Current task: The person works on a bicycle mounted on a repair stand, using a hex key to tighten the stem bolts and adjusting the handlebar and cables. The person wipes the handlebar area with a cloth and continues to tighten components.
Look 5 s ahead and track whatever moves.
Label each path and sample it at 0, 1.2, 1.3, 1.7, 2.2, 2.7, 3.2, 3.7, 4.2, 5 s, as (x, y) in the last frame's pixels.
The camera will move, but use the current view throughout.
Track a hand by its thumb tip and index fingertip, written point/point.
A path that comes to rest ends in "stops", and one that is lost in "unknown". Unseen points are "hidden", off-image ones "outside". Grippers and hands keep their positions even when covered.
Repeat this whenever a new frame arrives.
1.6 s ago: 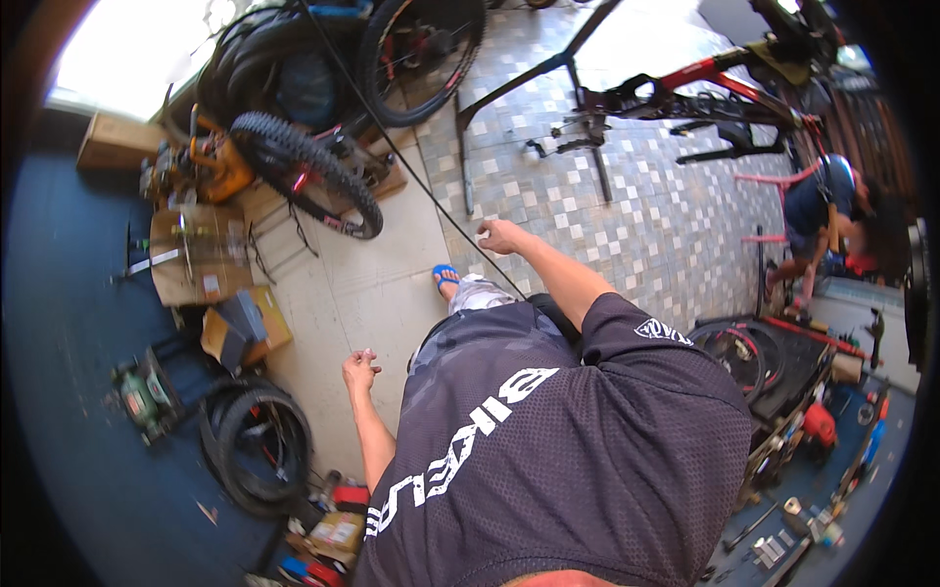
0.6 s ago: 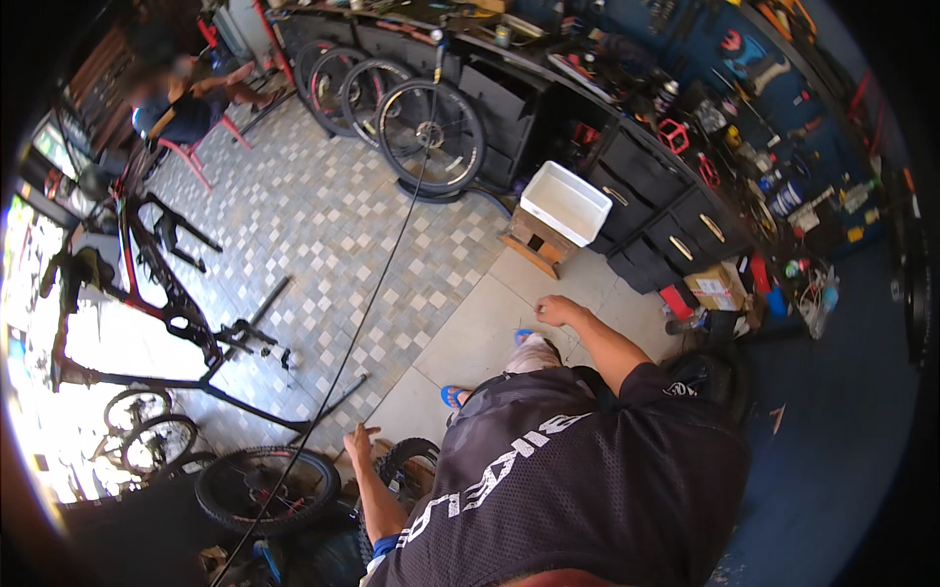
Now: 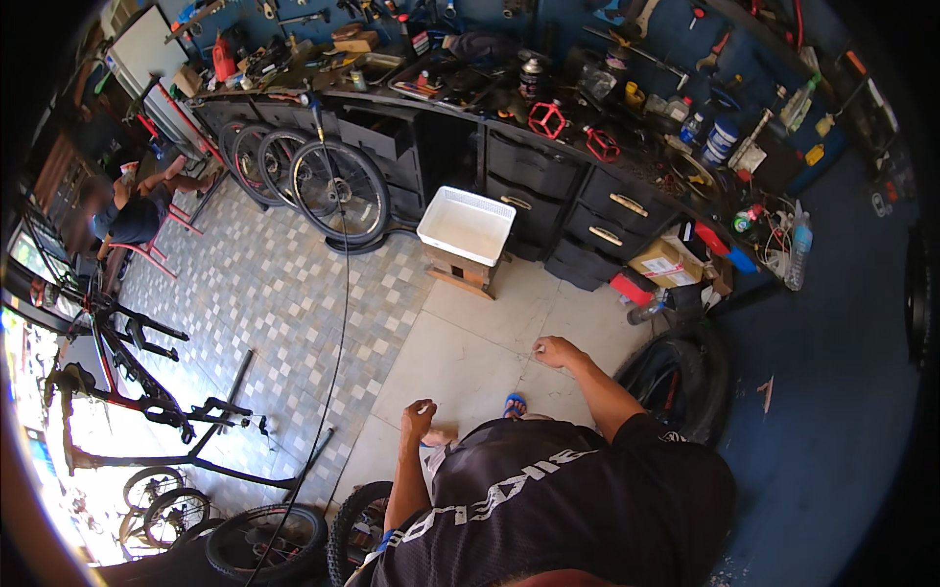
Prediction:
left hand: (433, 403)/(428, 397) (508, 211)/(504, 209) (499, 197)/(496, 195) (492, 198)/(487, 198) (447, 224)/(440, 226) (343, 240)/(340, 237) (370, 223)/(368, 219) (376, 182)/(376, 179) (417, 148)/(420, 147) (438, 141)/(441, 141)
right hand: (533, 356)/(533, 348) (583, 250)/(581, 242) (578, 232)/(576, 224) (544, 211)/(540, 205) (492, 199)/(483, 196) (422, 211)/(417, 209) (427, 194)/(424, 191) (415, 140)/(411, 136) (469, 130)/(471, 126) (491, 133)/(495, 129)

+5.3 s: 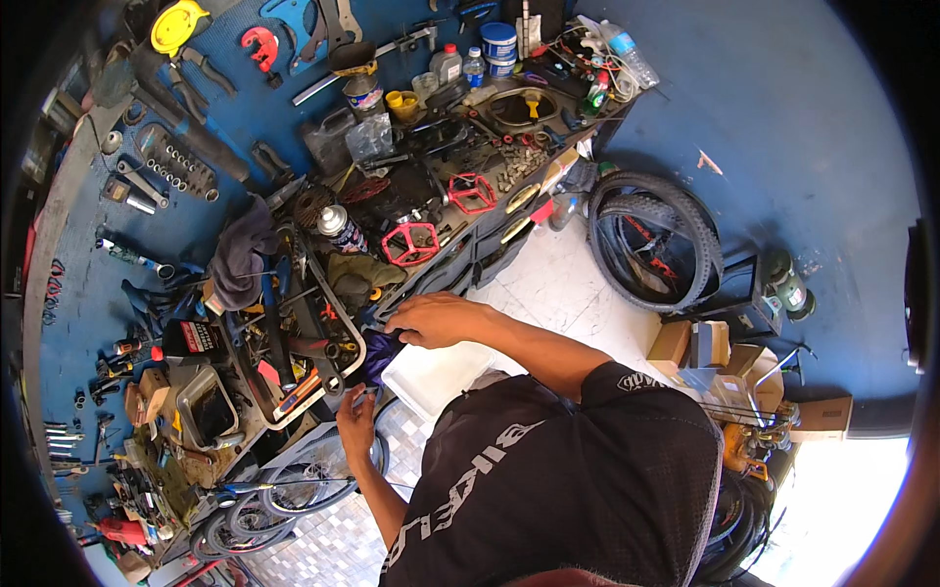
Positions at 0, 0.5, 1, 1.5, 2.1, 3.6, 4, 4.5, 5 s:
small clear plastic bag: hidden hidden hidden (150, 538) (150, 538) (150, 538) (144, 534) (136, 519) (146, 523)
left hand: (369, 395)/(362, 386) (361, 441)/(349, 436) (373, 546)/(366, 543) (313, 574)/(307, 570) (294, 580)/(292, 576) (153, 536)/(144, 541) (147, 526)/(146, 527) (136, 505)/(133, 501) (152, 523)/(148, 517)
right hand: (405, 342)/(391, 330) (345, 423)/(325, 424) (312, 546)/(302, 547) (287, 570)/(279, 569) (222, 561)/(218, 560) (193, 519)/(177, 507) stops

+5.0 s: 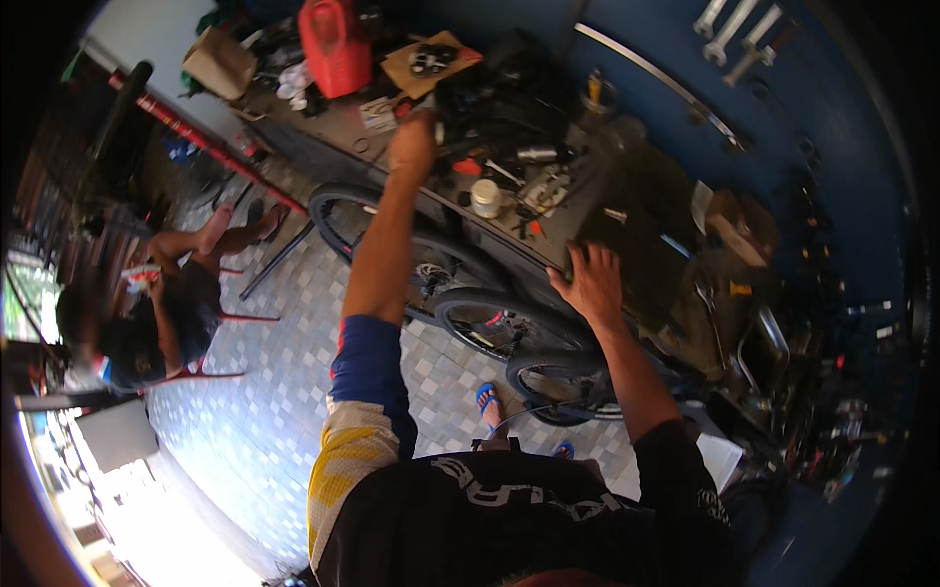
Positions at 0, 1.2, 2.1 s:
left hand: (426, 128)/(433, 119) (555, 412)/(553, 392) (673, 548)/(680, 540)
right hand: (553, 271)/(574, 246) (674, 495)/(684, 492) outside

